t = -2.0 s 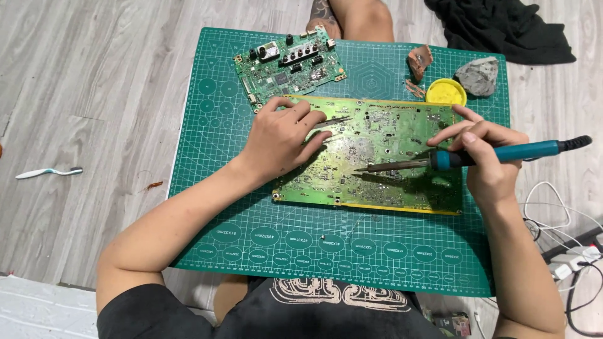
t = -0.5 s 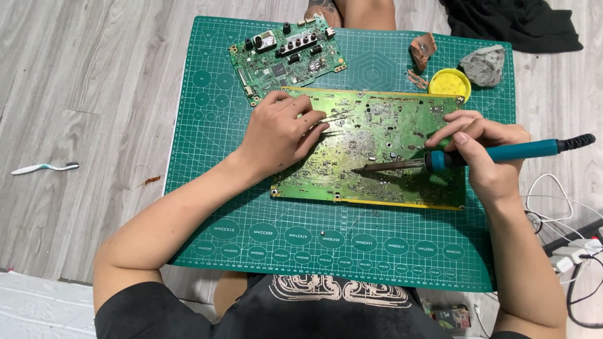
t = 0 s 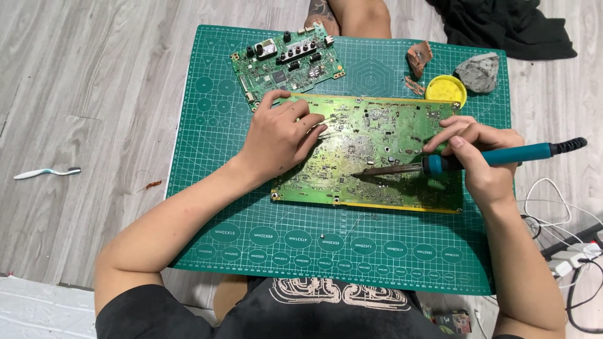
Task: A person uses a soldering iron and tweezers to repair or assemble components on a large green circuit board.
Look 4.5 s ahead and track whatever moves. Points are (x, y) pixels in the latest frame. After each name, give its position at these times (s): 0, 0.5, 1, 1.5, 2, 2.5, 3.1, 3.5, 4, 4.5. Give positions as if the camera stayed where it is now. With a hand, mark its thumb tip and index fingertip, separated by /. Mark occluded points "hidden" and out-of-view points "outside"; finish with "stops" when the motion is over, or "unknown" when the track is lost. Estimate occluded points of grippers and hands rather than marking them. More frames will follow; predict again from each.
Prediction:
teal soldering iron: (456, 162) (455, 161) (457, 161) (456, 158) (432, 158) (432, 159) (434, 160) (439, 161) stops
metal tweezers: (325, 123) (328, 131) (327, 131) (327, 128) (324, 128) (324, 129) (329, 115) (324, 150) (320, 149) (315, 151)
left hand: (321, 124)/(318, 118) (324, 124)/(317, 120) (325, 124)/(318, 119) (320, 122)/(319, 115) (317, 122)/(318, 114) (320, 122)/(321, 114) (318, 119)/(317, 111) (318, 137)/(297, 143) (317, 139)/(300, 139) (312, 142)/(294, 142)
right hand: (451, 140)/(454, 160) (451, 141)/(456, 160) (453, 141)/(458, 160) (459, 140)/(457, 156) (428, 146)/(429, 151) (425, 149)/(432, 155) (425, 149)/(436, 157) (434, 147)/(441, 158) stops

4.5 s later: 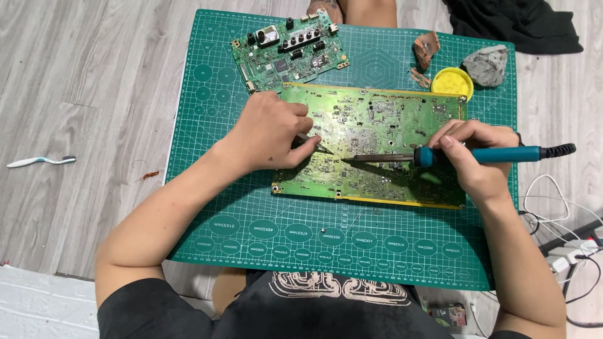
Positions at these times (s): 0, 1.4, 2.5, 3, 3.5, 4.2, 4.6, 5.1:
metal tweezers: (317, 144) (314, 81) (302, 74) (301, 73) (299, 89) (263, 95) (256, 90) (255, 86)
left hand: (314, 135)/(295, 135) (260, 69)/(323, 113) (232, 64)/(321, 93) (233, 63)/(320, 88) (233, 65)/(323, 85) (194, 80)/(283, 81) (188, 76)/(275, 74) (190, 77)/(281, 79)
right hand: (443, 140)/(450, 154) (444, 139)/(448, 148) (446, 137)/(447, 144) (448, 137)/(448, 144) (446, 134)/(444, 140) (451, 128)/(450, 137) stops

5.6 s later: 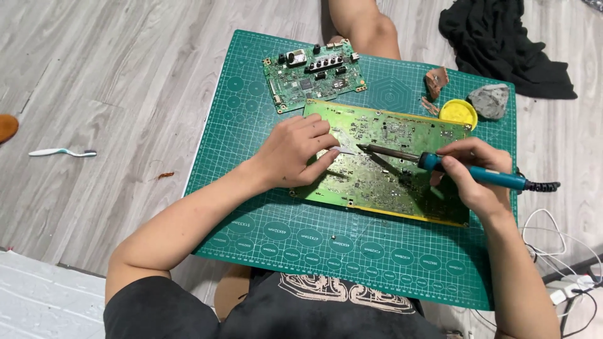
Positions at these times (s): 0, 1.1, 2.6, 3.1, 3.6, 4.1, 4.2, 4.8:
teal soldering iron: (447, 167) (436, 174) (434, 170) (433, 171) (436, 171) (441, 164) (441, 164) (436, 165)
metal tweezers: (337, 150) (333, 138) (332, 141) (332, 142) (332, 137) (328, 131) (332, 134) (334, 138)
left hand: (337, 150)/(332, 147) (326, 141)/(326, 136) (325, 146)/(325, 139) (324, 146)/(325, 140) (324, 142)/(324, 134) (317, 134)/(315, 131) (320, 137)/(321, 131) (323, 140)/(327, 135)
right hand: (445, 162)/(442, 155) (435, 173)/(434, 173) (436, 166)/(434, 173) (436, 168)/(434, 175) (438, 169)/(436, 177) (444, 160)/(440, 168) (444, 159)/(440, 167) (438, 162)/(435, 170)

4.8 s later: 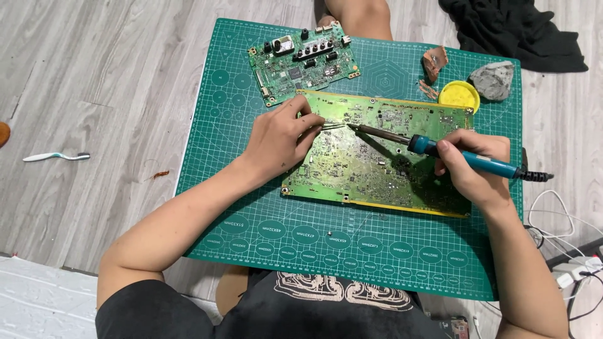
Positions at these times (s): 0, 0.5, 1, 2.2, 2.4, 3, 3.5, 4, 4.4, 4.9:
teal soldering iron: (437, 150) (449, 148) (437, 153) (496, 157) (511, 122) (510, 121) (578, 119) (594, 129) (585, 129) (602, 133)
metal tweezers: (328, 125) (328, 125) (329, 127) (322, 112) (326, 106) (332, 115) (389, 113) (445, 93) (444, 95) (440, 88)
large green circuit board: (378, 153) (378, 153) (378, 153) (378, 153) (384, 157) (383, 168) (377, 167) stops
left hand: (316, 128)/(320, 122) (317, 127)/(321, 122) (317, 127)/(318, 123) (307, 118)/(313, 110) (311, 117)/(319, 107) (321, 125)/(327, 114) (371, 109)/(387, 105) (424, 77)/(426, 75) (424, 81)/(425, 79) (423, 90)/(438, 83)
right hand: (439, 146)/(436, 154) (453, 143)/(447, 148) (438, 149)/(435, 155) (519, 149)/(496, 167) (547, 115)/(519, 125) (545, 111)/(520, 120) outside/(576, 131) outside/(588, 140) outside/(584, 141) outside/(593, 141)

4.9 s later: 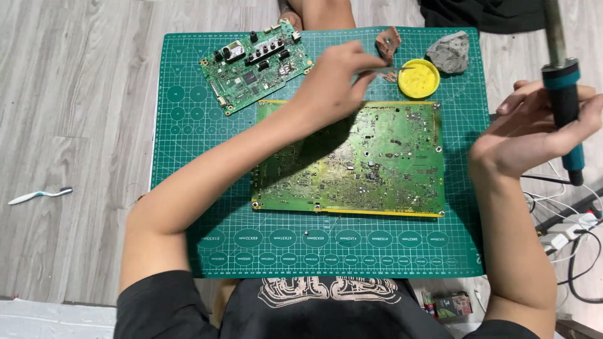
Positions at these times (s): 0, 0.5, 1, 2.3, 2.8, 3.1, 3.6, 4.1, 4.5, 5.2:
teal soldering iron: (562, 89) (458, 111) (420, 126) (406, 133) stops
metal tweezers: (391, 69) (291, 115) (289, 129) (294, 129) stops
left hand: (374, 75)/(388, 65) (275, 121)/(285, 111) (276, 127)/(282, 122) stops
right hand: outside/(555, 99) (508, 85)/(461, 116) (441, 100)/(426, 126) (416, 116)/(408, 128) (412, 123)/(406, 131) (413, 122)/(405, 132) (414, 122)/(408, 131) (415, 122)/(406, 131) (410, 122)/(404, 135) (414, 123)/(408, 131)

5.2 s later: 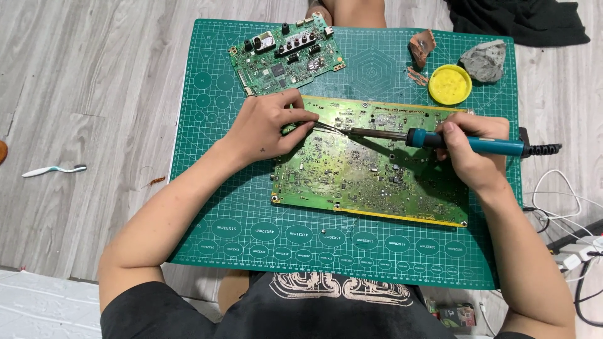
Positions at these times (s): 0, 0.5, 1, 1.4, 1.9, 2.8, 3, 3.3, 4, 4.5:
teal soldering iron: (435, 140) (438, 138) (437, 139) (441, 136) (436, 135) (439, 134) (441, 133) (447, 124) stops
left hand: (310, 123)/(315, 118) (310, 123)/(315, 118) (311, 123)/(315, 119) (308, 119)/(311, 116) (305, 121)/(310, 116) (309, 117)/(312, 114) (308, 116)/(313, 111) (310, 112)/(314, 107) (315, 110)/(313, 109) (315, 108)/(313, 108)
right hand: (445, 128)/(438, 135) (429, 136)/(437, 127) (425, 130)/(435, 129) (442, 122)/(441, 128) (436, 121)/(435, 128) (440, 121)/(443, 128) (442, 119)/(446, 130) (449, 111)/(448, 121) (449, 111)/(441, 123) (445, 112)/(440, 119)

